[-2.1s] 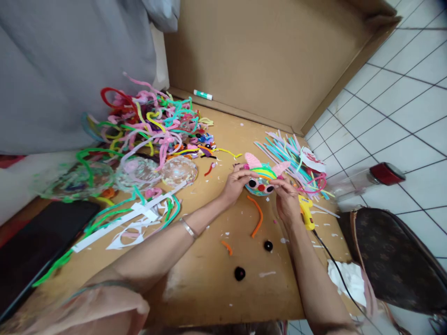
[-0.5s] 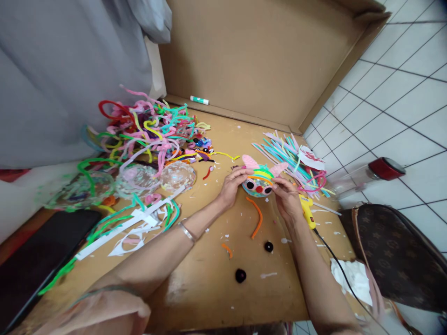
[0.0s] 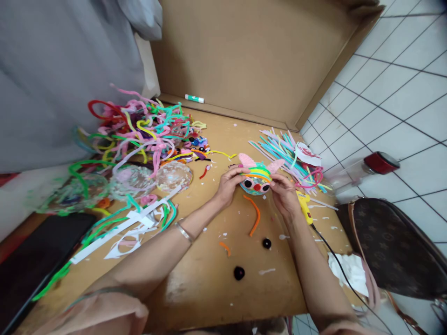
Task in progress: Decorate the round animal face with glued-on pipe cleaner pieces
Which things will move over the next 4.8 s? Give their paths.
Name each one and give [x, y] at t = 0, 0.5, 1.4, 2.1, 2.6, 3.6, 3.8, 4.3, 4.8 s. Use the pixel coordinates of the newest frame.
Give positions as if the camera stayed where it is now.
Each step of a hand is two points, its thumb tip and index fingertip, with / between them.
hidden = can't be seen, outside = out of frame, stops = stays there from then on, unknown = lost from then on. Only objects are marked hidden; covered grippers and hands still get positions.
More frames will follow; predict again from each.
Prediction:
left hand: [246, 178]/[247, 173] [244, 178]/[246, 172] [245, 178]/[247, 173] [245, 175]/[243, 172] [246, 173]/[243, 170] [247, 176]/[237, 175] [248, 176]/[237, 174] [250, 177]/[237, 171] [254, 178]/[241, 173]

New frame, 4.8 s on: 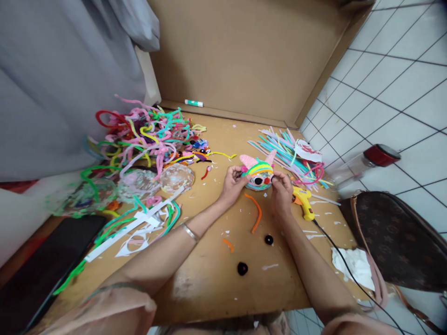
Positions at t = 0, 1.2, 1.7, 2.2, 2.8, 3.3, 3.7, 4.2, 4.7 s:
left hand: [253, 176]/[241, 172] [256, 186]/[244, 172] [249, 184]/[245, 167] [245, 183]/[243, 167] [248, 186]/[245, 170] [241, 184]/[243, 165] [239, 185]/[239, 171] [251, 196]/[256, 165] [252, 195]/[257, 163]
right hand: [272, 179]/[274, 174] [271, 176]/[270, 171] [264, 188]/[264, 178] [277, 198]/[275, 184] [258, 188]/[271, 173] [246, 184]/[263, 165] [249, 188]/[262, 164] [251, 190]/[261, 166] [253, 189]/[255, 169]

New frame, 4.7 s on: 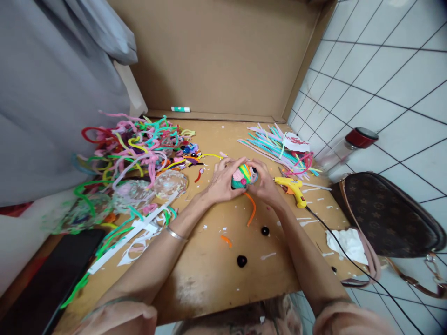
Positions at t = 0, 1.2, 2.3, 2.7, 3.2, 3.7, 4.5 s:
yellow hot glue gun: [294, 188] [300, 180] [276, 176] [276, 175] [277, 176] [278, 176] [298, 184]
right hand: [245, 184]/[245, 165] [290, 185]/[301, 187] [271, 183]/[276, 176] [272, 184]/[274, 180] [273, 186]/[275, 182] [273, 185]/[275, 186] [291, 188]/[297, 192]

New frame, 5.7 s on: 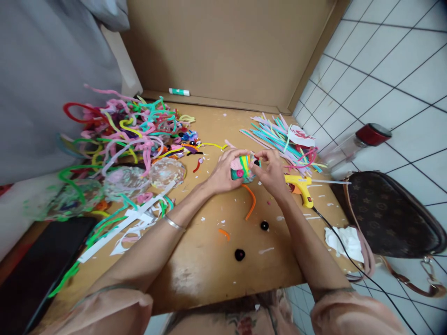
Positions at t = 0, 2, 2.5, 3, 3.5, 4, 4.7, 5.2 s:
round animal face with pink ears: [244, 167] [245, 167] [244, 167] [243, 167] [244, 167] [243, 167] [250, 131] [240, 163]
left hand: [241, 178]/[248, 155] [238, 168]/[229, 167] [234, 166]/[227, 163] [233, 166]/[226, 162] [233, 166]/[227, 162] [235, 166]/[228, 162] [238, 128]/[233, 122] [230, 163]/[223, 157]
right hand: [252, 164]/[255, 158] [255, 170]/[265, 158] [262, 167]/[262, 165] [257, 165]/[261, 165] [255, 167]/[262, 166] [254, 169]/[259, 170] [262, 135]/[269, 140] [250, 162]/[260, 165]

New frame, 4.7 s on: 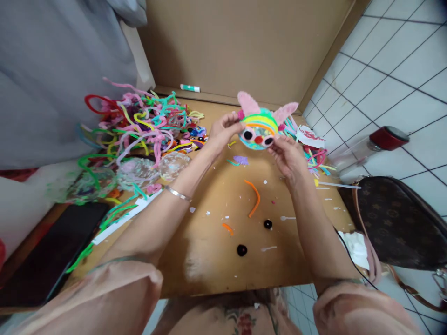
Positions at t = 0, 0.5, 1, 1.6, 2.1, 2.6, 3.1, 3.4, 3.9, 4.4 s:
round animal face with pink ears: [259, 129] [247, 160] stops
left hand: [247, 126]/[243, 119] [236, 160]/[231, 154] stops
right hand: [270, 133]/[278, 139] [257, 160]/[267, 164] [259, 161]/[266, 165] [259, 165]/[268, 164] [260, 165]/[268, 164] [261, 164]/[267, 164] [259, 164]/[266, 164] [263, 162]/[265, 165] [259, 166]/[265, 164] [258, 166]/[266, 164]

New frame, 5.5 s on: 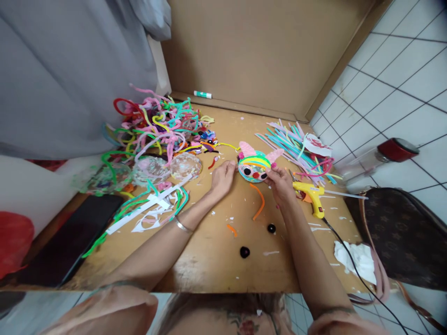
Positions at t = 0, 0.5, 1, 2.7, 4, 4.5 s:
left hand: [234, 161]/[237, 171] [233, 152]/[236, 151] [234, 161]/[235, 168] [239, 160]/[238, 161] unknown

